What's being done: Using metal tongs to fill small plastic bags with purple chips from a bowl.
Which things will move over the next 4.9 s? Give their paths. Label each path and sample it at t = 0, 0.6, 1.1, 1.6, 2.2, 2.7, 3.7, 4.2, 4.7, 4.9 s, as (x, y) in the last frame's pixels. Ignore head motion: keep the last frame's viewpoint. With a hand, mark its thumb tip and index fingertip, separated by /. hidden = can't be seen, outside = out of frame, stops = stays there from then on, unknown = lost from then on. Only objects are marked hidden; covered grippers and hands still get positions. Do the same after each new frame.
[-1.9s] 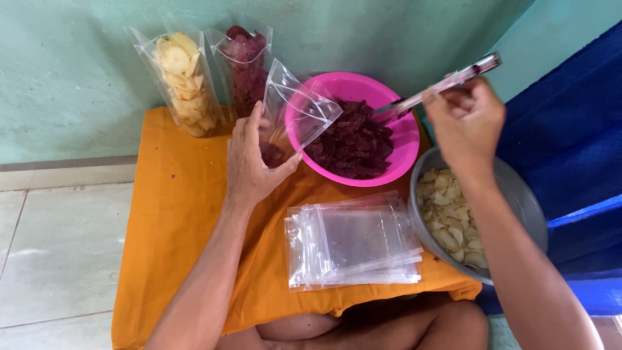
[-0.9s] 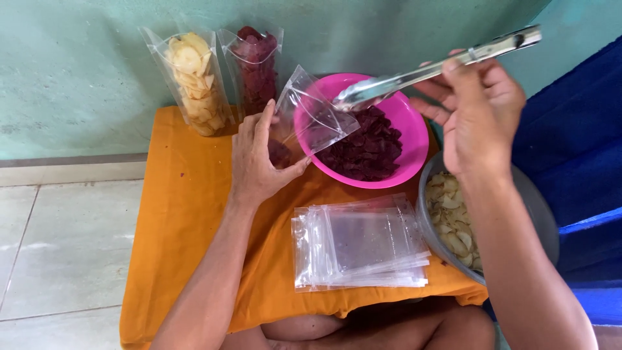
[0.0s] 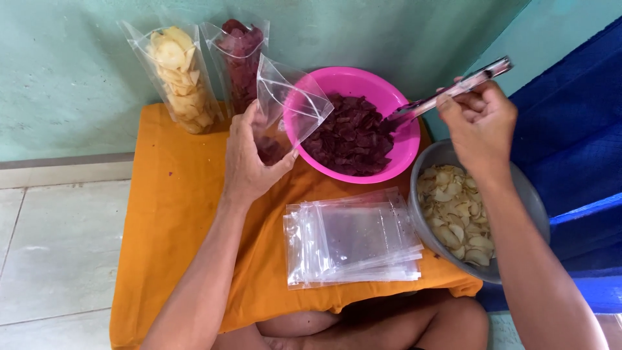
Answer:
metal tongs: (447, 94) (422, 109) (469, 49) (435, 69) (396, 75) (379, 65) (393, 38) (376, 60) (390, 56) (403, 54)
clear zip bag partly filled with purple chips: (287, 112) (285, 110) (293, 113) (270, 102) (278, 103) (280, 103) (279, 104) (261, 96) (271, 100) (271, 99)
left hand: (298, 152)/(257, 102) (296, 152)/(258, 100) (293, 160)/(259, 96) (283, 141)/(243, 94) (287, 147)/(249, 98) (287, 147)/(249, 98) (287, 149)/(249, 98) (278, 140)/(234, 101) (282, 147)/(240, 100) (279, 144)/(239, 98)
right hand: (440, 105)/(452, 86) (409, 125)/(416, 102) (467, 54)/(485, 24) (430, 75)/(443, 54) (395, 73)/(408, 67) (376, 63)/(387, 61) (408, 35)/(420, 36) (375, 60)/(383, 60) (391, 54)/(405, 50) (408, 54)/(416, 51)

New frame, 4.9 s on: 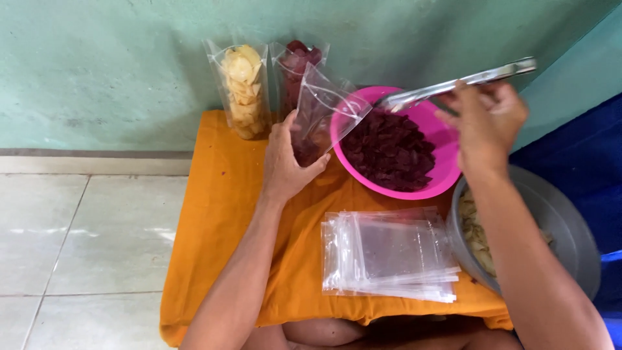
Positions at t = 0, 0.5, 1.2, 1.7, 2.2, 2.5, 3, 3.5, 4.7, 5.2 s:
metal tongs: (457, 85) (466, 81) (491, 105) (452, 96) (457, 93) (480, 113) (483, 124) (470, 129) (396, 88) (490, 104)
clear zip bag partly filled with purple chips: (324, 116) (337, 121) (328, 122) (327, 120) (331, 117) (335, 117) (335, 120) (336, 121) (337, 130) (338, 125)
left hand: (326, 157)/(295, 113) (331, 163)/(306, 110) (334, 162)/(311, 117) (334, 167)/(309, 117) (334, 166)/(306, 113) (336, 167)/(307, 112) (335, 169)/(307, 113) (336, 169)/(308, 115) (343, 178)/(314, 115) (338, 168)/(318, 129)
right hand: (462, 85)/(470, 83) (471, 84)/(488, 72) (484, 116)/(503, 98) (445, 103)/(461, 81) (459, 94)/(474, 78) (485, 111)/(496, 101) (485, 125)/(497, 118) (473, 128)/(482, 124) (389, 107)/(406, 81) (482, 109)/(504, 94)

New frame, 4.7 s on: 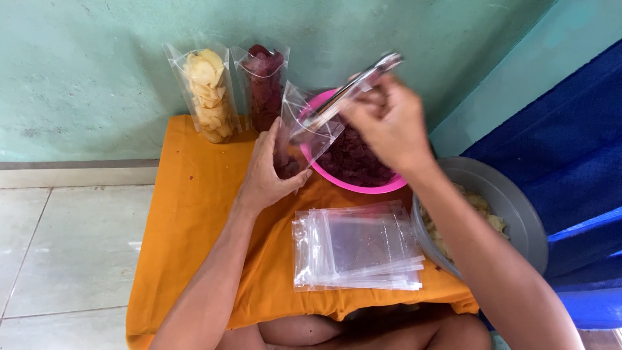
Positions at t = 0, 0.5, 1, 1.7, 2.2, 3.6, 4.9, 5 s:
metal tongs: (352, 90) (440, 103) (424, 124) (465, 83) (388, 74) (359, 97) (439, 56) (448, 73)
clear zip bag partly filled with purple chips: (302, 132) (303, 127) (301, 127) (309, 131) (313, 134) (277, 123) (276, 126) (284, 128)
left hand: (311, 179)/(279, 118) (306, 169)/(285, 132) (307, 172)/(285, 129) (301, 174)/(280, 125) (308, 179)/(285, 126) (298, 161)/(263, 123) (297, 158)/(255, 118) (299, 165)/(265, 125)
right hand: (346, 109)/(361, 84) (433, 108)/(451, 94) (422, 122)/(433, 119) (477, 80)/(482, 75) (388, 82)/(398, 65) (355, 110)/(354, 89) (450, 61)/(468, 37) (450, 79)/(471, 59)

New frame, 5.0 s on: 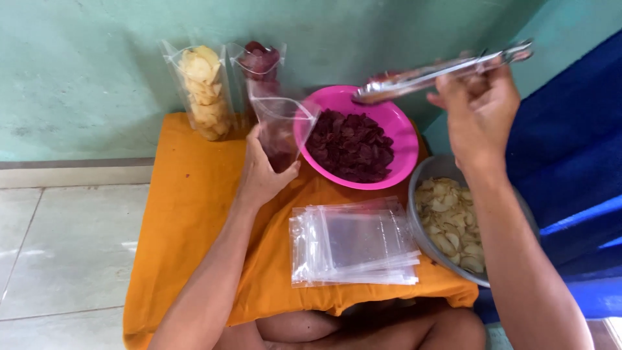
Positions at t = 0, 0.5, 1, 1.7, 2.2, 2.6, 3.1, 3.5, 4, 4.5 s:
metal tongs: (443, 73) (413, 112) (391, 107) (419, 73) (337, 87) (349, 81) (330, 99) (313, 100) stops
clear zip bag partly filled with purple chips: (282, 128) (285, 130) (285, 128) (297, 123) (300, 126) (301, 127) (303, 139) (296, 138) stops
left hand: (296, 165)/(262, 125) (305, 169)/(269, 126) (305, 169)/(268, 124) (299, 170)/(265, 117) (307, 173)/(273, 119) (305, 172)/(268, 115) (277, 147)/(271, 118) (272, 144)/(270, 120) (277, 147)/(269, 118) (272, 144)/(267, 119)
right hand: (445, 78)/(466, 59) (401, 124)/(425, 110) (380, 107)/(400, 106) (425, 76)/(443, 57) (334, 102)/(343, 80) (349, 87)/(361, 62) (332, 113)/(334, 87) (317, 117)/(305, 88) (318, 118)/(309, 82) (315, 112)/(310, 93)

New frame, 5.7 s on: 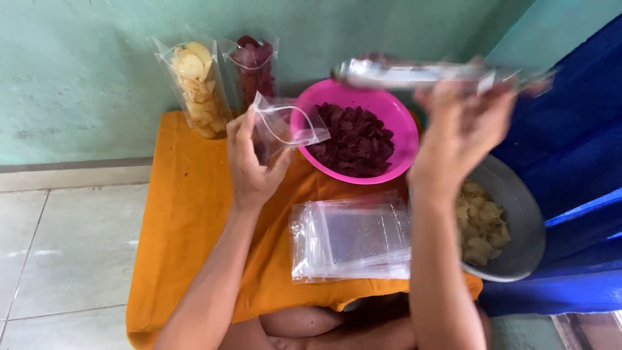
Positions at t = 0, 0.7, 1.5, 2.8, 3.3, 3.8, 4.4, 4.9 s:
metal tongs: (439, 75) (376, 126) (391, 127) (396, 129) (409, 122) (400, 127) (434, 109) (412, 120)
clear zip bag partly filled with purple chips: (280, 131) (308, 138) (283, 129) (297, 137) (260, 123) (274, 139) (272, 126) (273, 128)
left hand: (296, 147)/(256, 106) (342, 176)/(303, 100) (302, 157)/(271, 100) (302, 175)/(281, 117) (287, 152)/(229, 104) (294, 161)/(258, 115) (297, 169)/(259, 117) (296, 167)/(261, 120)
right hand: (453, 76)/(481, 61) (358, 133)/(382, 122) (385, 136)/(406, 128) (421, 132)/(430, 130) (421, 128)/(440, 127) (403, 135)/(428, 133) (424, 109)/(455, 99) (416, 125)/(420, 100)

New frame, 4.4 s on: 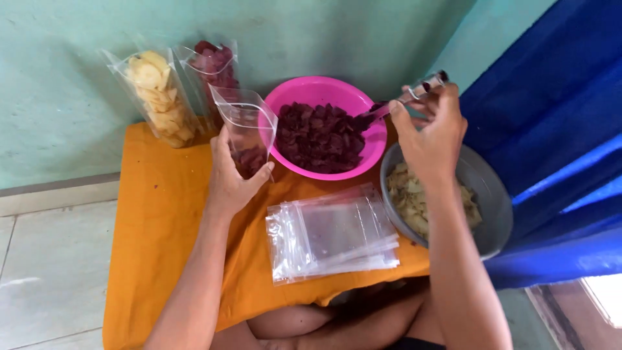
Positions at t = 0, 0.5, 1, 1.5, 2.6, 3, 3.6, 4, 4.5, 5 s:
metal tongs: (403, 100) (384, 112) (381, 103) (398, 90) (420, 85) (405, 58) (286, 92) (264, 114) (407, 56) (357, 108)
clear zip bag partly filled with purple chips: (246, 130) (248, 132) (248, 131) (248, 132) (257, 127) (266, 131) (262, 131) (257, 139) (252, 130) (253, 130)
left hand: (276, 171)/(232, 122) (274, 169)/(234, 125) (274, 168)/(234, 124) (270, 167)/(233, 124) (261, 164)/(229, 118) (267, 169)/(229, 119) stops
right hand: (393, 101)/(423, 88) (389, 118)/(390, 92) (384, 111)/(385, 83) (398, 99)/(411, 73) (420, 96)/(436, 72) (407, 61)/(435, 40) (287, 101)/(297, 72) (266, 128)/(270, 98) (408, 64)/(428, 29) (355, 123)/(362, 95)

